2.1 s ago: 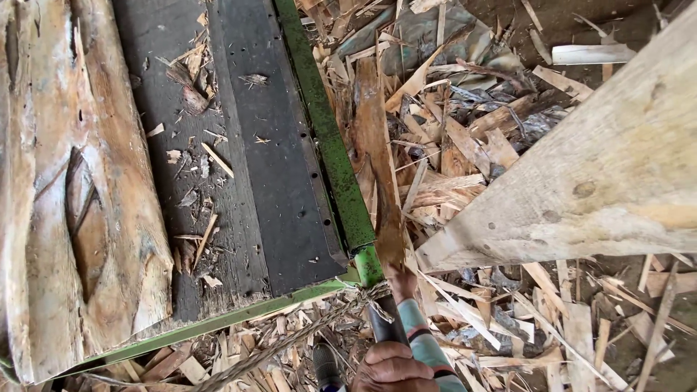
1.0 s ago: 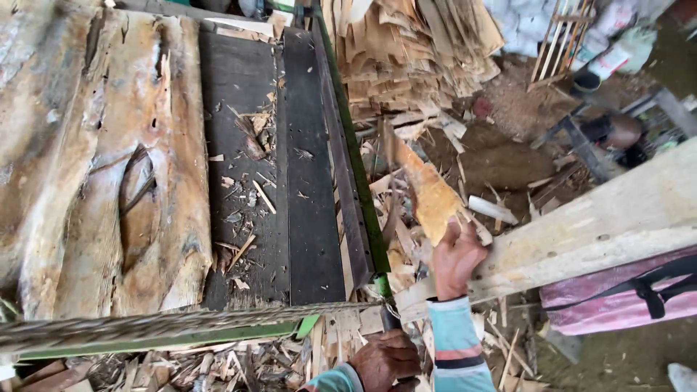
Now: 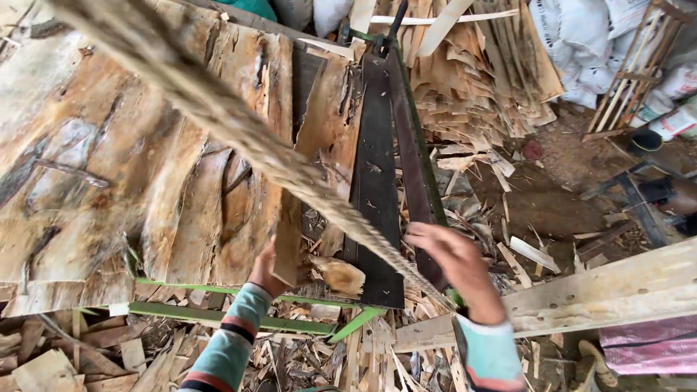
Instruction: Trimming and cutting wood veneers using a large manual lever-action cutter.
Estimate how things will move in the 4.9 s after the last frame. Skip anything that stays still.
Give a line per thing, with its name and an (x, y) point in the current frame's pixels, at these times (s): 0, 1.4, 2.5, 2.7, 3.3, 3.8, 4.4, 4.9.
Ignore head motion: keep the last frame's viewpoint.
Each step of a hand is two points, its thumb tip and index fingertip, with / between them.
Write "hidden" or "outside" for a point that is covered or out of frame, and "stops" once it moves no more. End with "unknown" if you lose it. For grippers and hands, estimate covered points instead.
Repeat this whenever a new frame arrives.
green cutter lever with blade: (417, 180) (422, 195) (410, 183) (416, 184) (415, 179) (411, 185) (406, 185) (397, 202)
long wood veneer strip: (321, 147) (321, 179) (351, 175) (359, 182) (365, 200) (355, 206) (355, 204) (355, 216)
left hand: (270, 240)/(299, 241) (302, 323)/(306, 307) (344, 354)/(337, 334) (353, 367)/(341, 337) (366, 357)/(362, 335) (352, 361)/(368, 361) (366, 353)/(359, 339) (352, 365)/(356, 349)
right hand: (428, 240)/(417, 230) (475, 337)/(453, 333) (454, 380)/(444, 370) (466, 336)/(445, 329) (448, 333)/(455, 329) (447, 335)/(451, 325) (441, 329)/(445, 320) (411, 337)/(415, 334)

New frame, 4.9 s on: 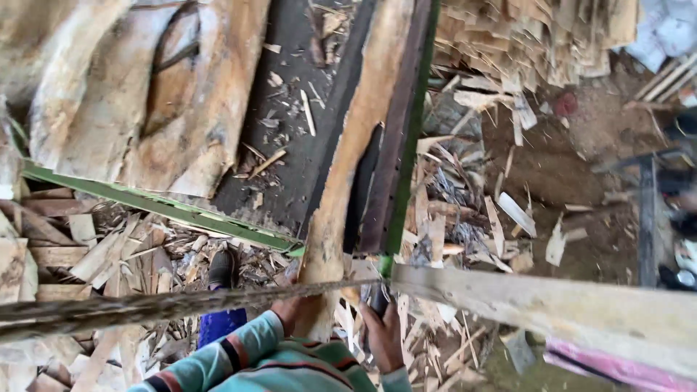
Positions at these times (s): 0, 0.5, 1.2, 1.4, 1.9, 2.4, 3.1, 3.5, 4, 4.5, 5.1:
green cutter lever with blade: (401, 147) (410, 142) (431, 144) (424, 138) (438, 141) (438, 141) (438, 141) (438, 141) (430, 139) (433, 120) (423, 119)
long wood veneer strip: (351, 142) (359, 144) (352, 120) (346, 129) (374, 142) (361, 135) (381, 146) (368, 139) (371, 144) (372, 146) (377, 141)
left hand: (302, 296)/(311, 282) (308, 301)/(323, 284) (285, 274)/(291, 266) (283, 275)/(286, 271) (320, 272)/(304, 251) (351, 247)/(351, 221) (358, 251)/(361, 229) (339, 271)/(341, 246) (335, 288)/(337, 253) (334, 302)/(334, 264) (343, 275)/(342, 258)
right hand: (364, 304)/(370, 299) (371, 309)/(384, 299) (409, 317)/(399, 321) (399, 319)/(382, 314) (342, 302)/(347, 291) (343, 328)/(368, 304) (348, 328)/(389, 312) (343, 320)/(362, 303) (396, 321)/(402, 307) (420, 326)/(428, 303) (404, 321)/(412, 300)

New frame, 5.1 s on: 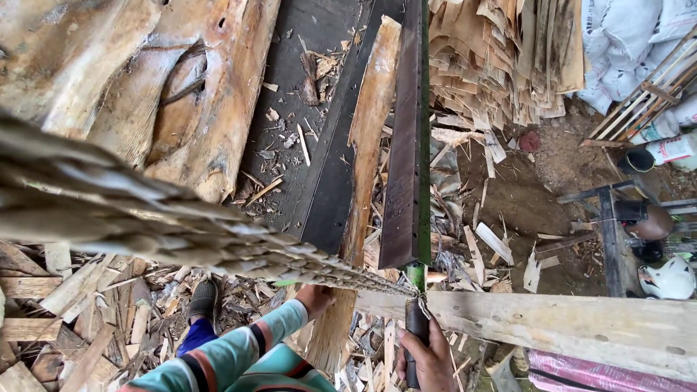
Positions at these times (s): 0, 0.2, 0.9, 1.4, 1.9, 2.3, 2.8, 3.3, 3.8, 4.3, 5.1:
green cutter lever with blade: (409, 147) (406, 146) (410, 148) (402, 148) (408, 160) (408, 163) (403, 170) (424, 157) (438, 159) stops
long wood veneer strip: (365, 169) (363, 165) (367, 162) (363, 156) (375, 160) (375, 159) (374, 161) (368, 145) (380, 140) (329, 134) (191, 129)
left hand: (334, 297)/(332, 281) (335, 297)/(338, 282) (334, 294)/(335, 262) (343, 273)/(341, 243) (347, 255)/(344, 229) (347, 259)/(346, 228) (346, 262)/(345, 231) (334, 254)/(330, 231) (336, 245)/(335, 241) (331, 155)/(319, 156) (167, 119)/(164, 97)
right hand: (401, 332)/(406, 313) (402, 328)/(408, 314) (399, 321)/(406, 302) (394, 315)/(404, 304) (384, 321)/(400, 302) (381, 325)/(400, 306) (371, 329)/(392, 314) (413, 322)/(396, 319) (345, 318)/(357, 294) (368, 390)/(360, 362) (361, 314)/(378, 305)

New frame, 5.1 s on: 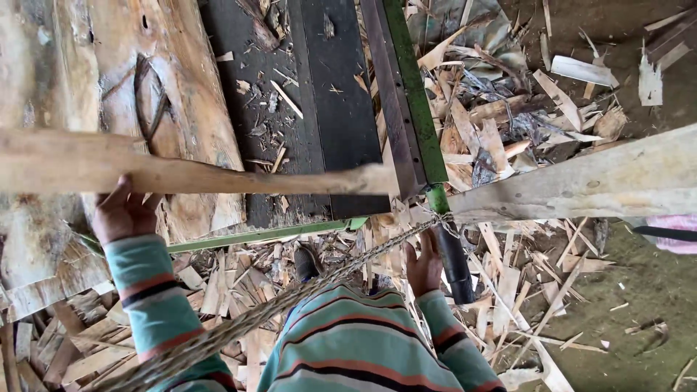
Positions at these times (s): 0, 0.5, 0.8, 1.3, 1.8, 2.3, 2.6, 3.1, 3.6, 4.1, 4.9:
green cutter lever with blade: (405, 93) (397, 74) (391, 76) (389, 70) (394, 90) (387, 90) (375, 74) (371, 70) (378, 69) (376, 76) (368, 84)
long wood veneer strip: (153, 172) (234, 193) (219, 195) (206, 204) (257, 169) (241, 171) (220, 172) (317, 176) (329, 131) (341, 131) (343, 101)
left hand: (124, 178)/(112, 159) (248, 195)/(257, 188) (218, 204)/(226, 203) (229, 203)/(222, 199) (304, 170)/(299, 168) (300, 172)/(293, 169) (286, 178)/(282, 173) (333, 265)/(334, 252) (341, 234)/(342, 220) (355, 214)/(330, 177) (346, 172)/(331, 143)
right hand: (408, 245)/(422, 231) (480, 246)/(461, 232) (440, 255)/(445, 237) (436, 252)/(444, 238) (434, 259)/(446, 238) (415, 256)/(426, 242) (423, 255)/(432, 250) (418, 250)/(431, 248) (427, 256)/(435, 240) (423, 261)/(432, 231) (414, 248)/(424, 219)

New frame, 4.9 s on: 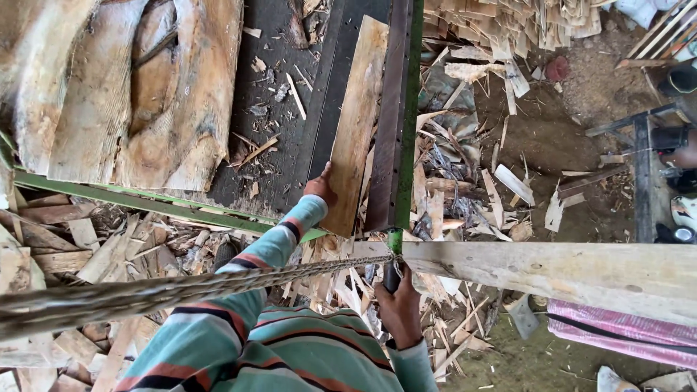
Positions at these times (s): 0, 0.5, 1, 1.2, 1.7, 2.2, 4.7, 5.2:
long wood veneer strip: (356, 128) (355, 122) (354, 125) (356, 127) (314, 162) (298, 188) hidden hidden
wide veneer sheet with knot holes: (136, 60) (136, 60) (136, 60) (136, 60) (136, 60) (136, 60) (139, 22) (148, 28)
left hand: (330, 191)/(329, 159) (332, 187)/(329, 156) (335, 192)/(328, 161) (331, 191)/(325, 159) (273, 261)/(278, 241) (261, 279)/(264, 269) (119, 183)/(101, 173) (81, 144)/(83, 144)
right hand: (380, 283)/(396, 261) (399, 283)/(413, 269) (361, 284)/(375, 271) (361, 284)/(381, 273) (397, 283)/(385, 266) (301, 255)/(299, 253) unknown

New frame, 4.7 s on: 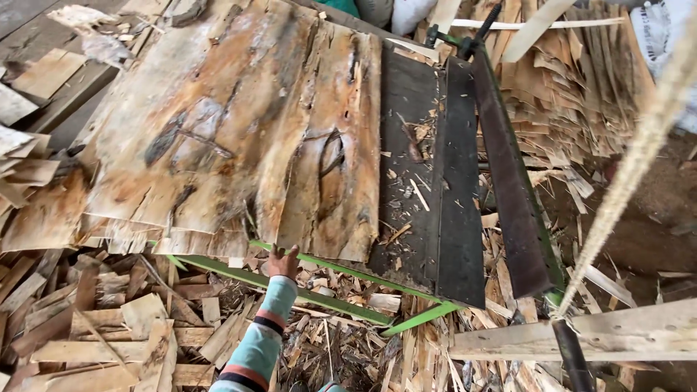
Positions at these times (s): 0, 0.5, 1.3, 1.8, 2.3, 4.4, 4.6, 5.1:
wide veneer sheet with knot holes: (325, 142) (329, 144) (378, 164) (380, 166) (386, 164) (407, 164) (407, 164) (364, 175)
thin curved bark sliver: (325, 137) (325, 137) (325, 137) (325, 137) (325, 137) (412, 148) (536, 187) hidden
left hand: (295, 246)/(275, 242) (283, 216)/(277, 218) (436, 255)/(436, 240) (415, 256)/(402, 243) (320, 277)/(317, 280) (418, 179)/(428, 173) (543, 282)/(565, 277) (392, 311)/(396, 308)

